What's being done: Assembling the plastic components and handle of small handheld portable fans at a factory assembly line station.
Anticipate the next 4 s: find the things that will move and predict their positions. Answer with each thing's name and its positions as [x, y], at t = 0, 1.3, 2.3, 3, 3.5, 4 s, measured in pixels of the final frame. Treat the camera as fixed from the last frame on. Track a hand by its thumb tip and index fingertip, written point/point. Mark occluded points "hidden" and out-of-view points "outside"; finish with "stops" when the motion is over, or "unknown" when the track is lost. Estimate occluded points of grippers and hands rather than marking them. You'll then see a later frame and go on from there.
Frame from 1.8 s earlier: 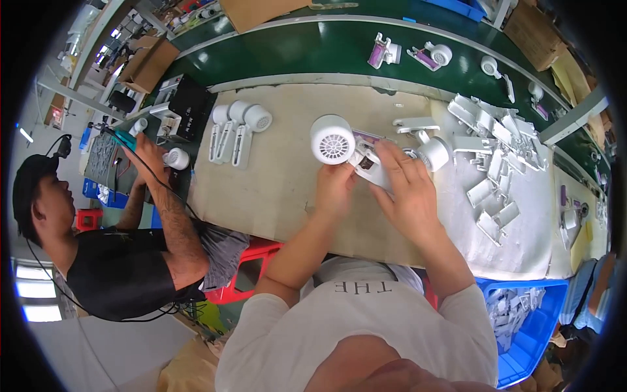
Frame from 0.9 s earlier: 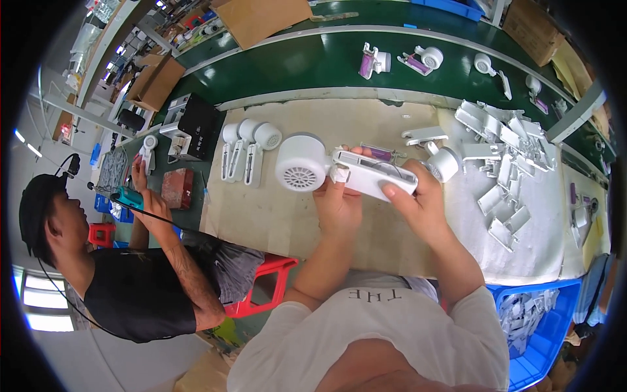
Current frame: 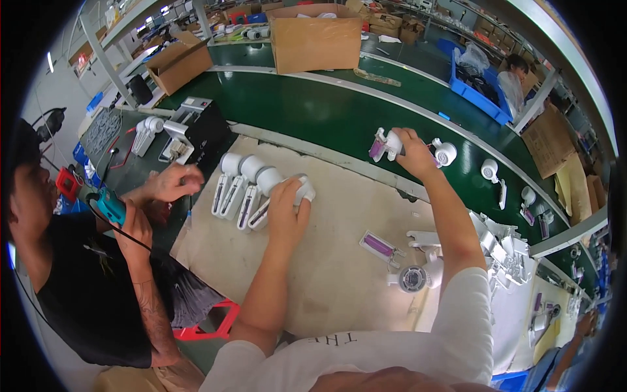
white handheld fan: [386, 145] [367, 351] [419, 334] [415, 311] [402, 310] [394, 316]
white plastic handle cover: hidden hidden hidden [465, 329] [445, 297] [401, 258]
left hand: [302, 199]/[296, 176] [372, 263]/[385, 268] [360, 313]/[361, 295] [364, 278]/[372, 276] [372, 263]/[381, 249] [362, 280]/[368, 264]
right hand: [400, 158]/[396, 131] [402, 312]/[411, 270] [393, 313]/[391, 279] [487, 328]/[482, 317] [441, 302]/[453, 268] [385, 274]/[395, 242]

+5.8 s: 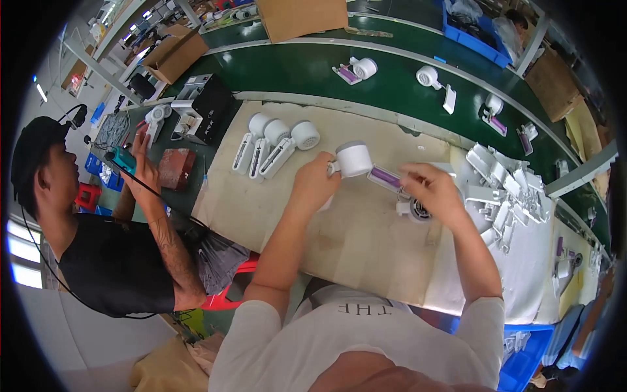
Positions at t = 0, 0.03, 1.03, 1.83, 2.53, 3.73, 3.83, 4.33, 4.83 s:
white handheld fan: [335, 169] [331, 168] [286, 143] [279, 142] stops
white handheld fan: [355, 71] [355, 71] [354, 93] [405, 217] [393, 239] [371, 187] [371, 192] [358, 200] [358, 197]
white plastic handle cover: hidden hidden hidden hidden hidden [409, 228] [390, 224] [384, 211] [390, 214]
left hand: [349, 171]/[348, 154] [339, 171]/[336, 155] [304, 137]/[314, 129] [395, 215]/[399, 210] [379, 252]/[375, 235] [371, 192]/[379, 179] [366, 192]/[373, 180] [364, 201]/[361, 184] [360, 200]/[358, 170]
right hand: [397, 187]/[398, 179] [400, 173]/[400, 165] [382, 108]/[362, 70] [449, 189]/[434, 182] [414, 247]/[399, 216] [407, 241]/[420, 211] [392, 239]/[399, 211] [381, 225]/[389, 196] [395, 229]/[405, 222]

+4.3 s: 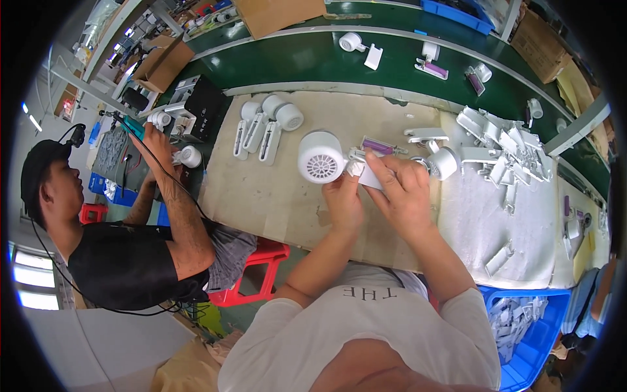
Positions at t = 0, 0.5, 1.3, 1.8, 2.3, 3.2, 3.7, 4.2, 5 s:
white handheld fan: [347, 165] [342, 158] [283, 129] stops
white handheld fan: [362, 49] [362, 49] [349, 48] [351, 95] [365, 180] [379, 181] [387, 211] [369, 178] [362, 154]
white plastic handle cover: [499, 259] [499, 259] [499, 259] [499, 259] [499, 259] [499, 259] [499, 259] [496, 255] [380, 164]
left hand: [355, 168]/[350, 152] [345, 161]/[341, 135] [296, 137]/[285, 117] [316, 120]/[338, 117] [346, 153]/[369, 155] [376, 196]/[372, 187] [371, 227]/[369, 213] [360, 182]/[370, 172] [361, 159]/[364, 144]
right hand: [374, 189]/[374, 156] [385, 187]/[396, 181] [350, 62]/[371, 51] [364, 93]/[355, 76] [389, 196]/[394, 143] [429, 174]/[406, 158] [397, 213]/[382, 189] [499, 253]/[519, 246] [383, 178]/[385, 139]

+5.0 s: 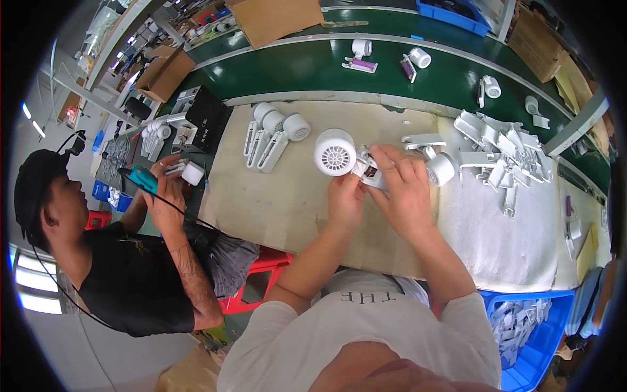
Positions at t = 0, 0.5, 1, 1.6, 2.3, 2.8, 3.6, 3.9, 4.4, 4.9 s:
white handheld fan: [357, 163] [338, 166] [355, 151] [265, 136] stops
white handheld fan: [360, 57] [360, 57] [360, 57] [333, 55] [310, 133] [326, 194] [361, 204] [364, 218] [390, 225] [363, 174]
left hand: [357, 167]/[360, 153] [340, 168]/[343, 148] [352, 155]/[353, 140] [272, 144]/[260, 131] [311, 133]/[332, 126] [340, 177]/[362, 184] [371, 213]/[369, 201] [380, 228]/[378, 213] [373, 242]/[375, 241] [362, 178]/[374, 170]
right hand: [379, 186]/[379, 147] [387, 185]/[398, 158] [386, 195]/[386, 181] [347, 72]/[350, 62] [344, 160]/[346, 111] [388, 209]/[397, 144] [423, 192]/[399, 179] [415, 217]/[392, 183] [409, 226]/[402, 200] [504, 185]/[515, 161]

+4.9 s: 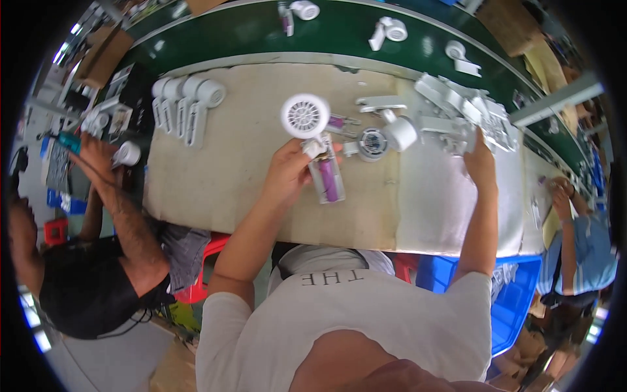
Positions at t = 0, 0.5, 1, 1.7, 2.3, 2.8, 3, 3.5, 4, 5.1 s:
white handheld fan: [202, 108] [202, 108] [202, 108] [202, 108] [202, 108] [193, 98] [185, 99] [229, 123] [221, 144] [189, 127]
white handheld fan: [315, 145] [296, 139] [282, 149] [277, 145] [226, 115] stops
white plastic handle cover: [470, 139] [325, 150] [312, 154] [315, 161] hidden hidden hidden hidden hidden hidden
left hand: [313, 147]/[325, 137] [296, 144]/[300, 126] [287, 153]/[279, 130] [274, 146]/[273, 124] [225, 116]/[216, 110] [196, 99]/[187, 97] [175, 92]/[189, 82] [216, 123]/[233, 112] [210, 148]/[226, 126] [195, 126]/[185, 126]
right hand: [466, 151]/[478, 127] [339, 159]/[332, 135] [324, 161]/[318, 139] [325, 165]/[334, 167] [306, 166]/[301, 152] [316, 156]/[311, 143] [277, 155]/[276, 132] [268, 153]/[289, 136] [278, 142]/[286, 139] [312, 150]/[314, 143]

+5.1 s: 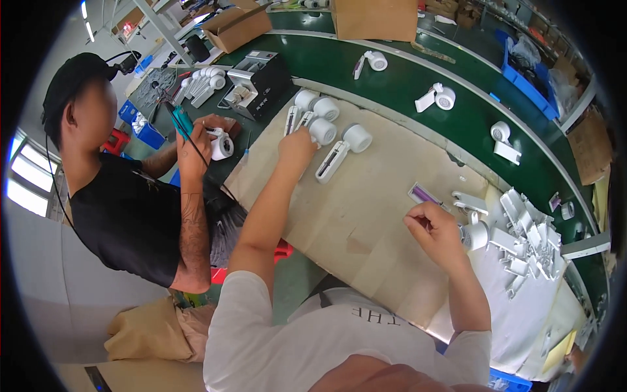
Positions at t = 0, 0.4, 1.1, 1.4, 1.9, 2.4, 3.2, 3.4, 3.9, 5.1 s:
white handheld fan: [367, 63] [367, 63] [372, 81] [398, 196] [418, 244] [433, 245] [436, 248] [420, 259] [412, 225] [396, 192]
white plastic handle cover: hidden hidden hidden hidden hidden hidden hidden [523, 268] [513, 270] [435, 220]
left hand: [314, 143]/[305, 137] [362, 168]/[360, 158] [357, 140]/[371, 146] [380, 171]/[402, 176] [413, 223]/[423, 227] [414, 254]/[417, 245] [413, 254]/[418, 240] [406, 270]/[406, 256] [411, 220]/[422, 226] [402, 202]/[410, 177]
right hand: [411, 221]/[415, 217] [381, 116]/[380, 110] [389, 84]/[386, 81] [395, 223]/[398, 208] [433, 261]/[452, 223] [466, 248]/[464, 234] [451, 270]/[454, 235] [434, 271]/[435, 235] [511, 281]/[515, 263] [422, 237]/[438, 228]

